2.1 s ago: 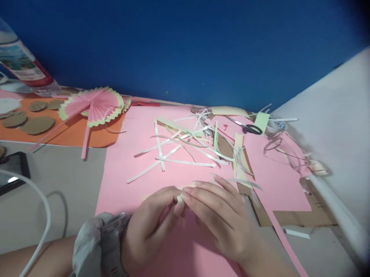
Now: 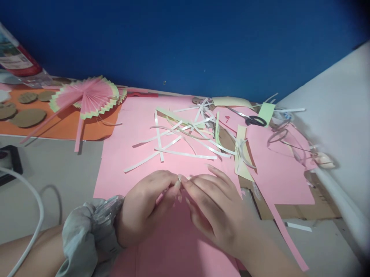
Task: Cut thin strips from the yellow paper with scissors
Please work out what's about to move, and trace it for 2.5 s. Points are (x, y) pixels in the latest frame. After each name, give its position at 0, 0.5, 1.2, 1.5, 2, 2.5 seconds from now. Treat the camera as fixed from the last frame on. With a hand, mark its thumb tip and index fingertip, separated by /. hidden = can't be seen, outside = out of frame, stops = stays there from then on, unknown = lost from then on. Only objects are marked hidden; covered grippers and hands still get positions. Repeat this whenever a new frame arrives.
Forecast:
small pale paper strip: (180, 179) (185, 188) (183, 186) (185, 188) (193, 191) (190, 197)
left hand: (179, 185)/(182, 198) (181, 193)/(184, 204) (179, 181)/(184, 193) (177, 180)/(186, 190) (184, 200)/(190, 205) (184, 206)/(190, 209)
right hand: (194, 195)/(178, 178) (195, 194)/(185, 192) (188, 188)/(179, 179) (188, 190)/(181, 175) (191, 184)/(194, 199) (188, 186)/(189, 203)

